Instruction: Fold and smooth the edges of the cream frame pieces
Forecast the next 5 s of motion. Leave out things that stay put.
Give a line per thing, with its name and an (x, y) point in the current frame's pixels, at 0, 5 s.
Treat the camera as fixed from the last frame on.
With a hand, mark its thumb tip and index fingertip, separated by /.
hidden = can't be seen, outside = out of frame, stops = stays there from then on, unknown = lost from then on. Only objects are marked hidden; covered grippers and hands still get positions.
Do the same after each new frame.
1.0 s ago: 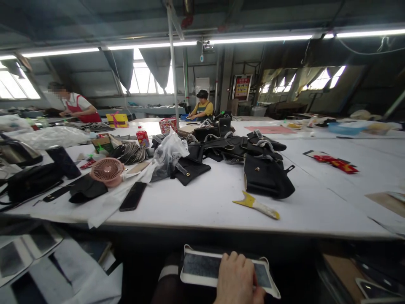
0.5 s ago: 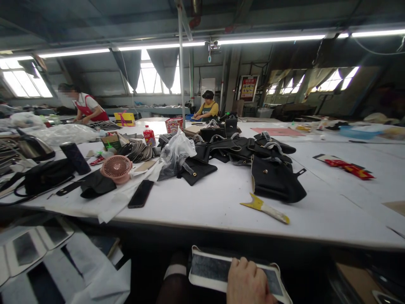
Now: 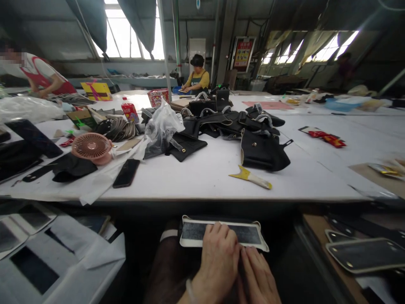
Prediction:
black leather bag with cream-framed panel: (223, 236) (242, 242)
left hand: (236, 244)/(238, 248) (266, 267)/(277, 245)

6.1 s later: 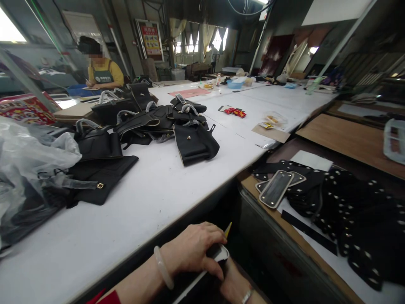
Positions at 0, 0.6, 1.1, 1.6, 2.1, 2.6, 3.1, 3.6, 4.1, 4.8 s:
black leather bag with cream-framed panel: (193, 283) (188, 268) (187, 267) (190, 270) (187, 275) (189, 277) (188, 276) (193, 269) (188, 269) (178, 292)
yellow notched scraper: hidden hidden (250, 261) (240, 273) (237, 271) (233, 267) (228, 265) (222, 261) (212, 262) (213, 300)
left hand: (230, 287)/(229, 250) (239, 228)/(233, 252) (237, 238)/(230, 256) (218, 268)/(237, 246) (219, 261)/(237, 237) (221, 259)/(236, 233) (222, 260)/(235, 230) (222, 251)/(234, 228) (225, 236)/(230, 225) (225, 248)/(221, 240)

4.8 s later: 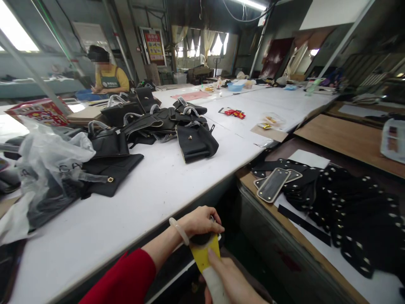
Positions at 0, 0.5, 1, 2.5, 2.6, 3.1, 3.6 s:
black leather bag with cream-framed panel: (180, 269) (185, 257) (189, 255) (195, 252) (195, 256) (191, 263) (187, 256)
yellow notched scraper: (211, 269) (221, 252) (229, 238) (219, 214) (220, 215) (220, 224) (236, 250)
left hand: (223, 232)/(219, 227) (212, 217)/(215, 223) (209, 220)/(211, 233) (207, 220)/(208, 227) (208, 221)/(207, 228) (208, 224)/(208, 229) (207, 215)/(204, 231)

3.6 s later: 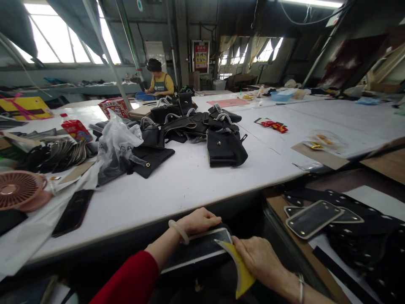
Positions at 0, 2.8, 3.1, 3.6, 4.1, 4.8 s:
black leather bag with cream-framed panel: (196, 250) (173, 259) (175, 256) (163, 261) (157, 261) (164, 260)
yellow notched scraper: (247, 269) hidden (161, 232) (151, 233) (153, 236) (160, 234)
left hand: (222, 220)/(216, 235) (142, 257)/(155, 257) (143, 260)/(139, 246) (141, 259)/(142, 242) (139, 257)/(148, 245) (140, 259)/(150, 248)

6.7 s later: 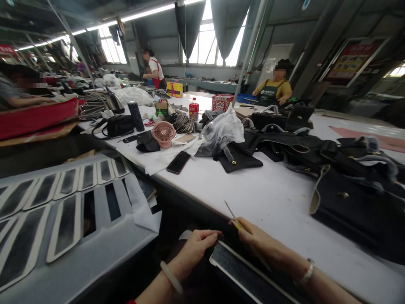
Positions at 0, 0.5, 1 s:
black leather bag with cream-framed panel: (247, 278) (242, 269) (245, 277)
yellow notched scraper: (246, 236) (231, 228) (229, 233)
left hand: (220, 234)/(224, 234) (216, 242)/(228, 241) (217, 239)/(223, 237)
right hand: (238, 226)/(232, 230) (220, 235)/(220, 237) (219, 234)/(221, 238)

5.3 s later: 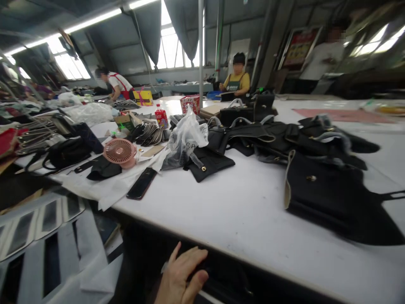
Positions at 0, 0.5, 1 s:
black leather bag with cream-framed panel: (221, 291) outside outside
left hand: (207, 276)/(209, 258) (224, 302)/(222, 256) (165, 259)/(181, 243)

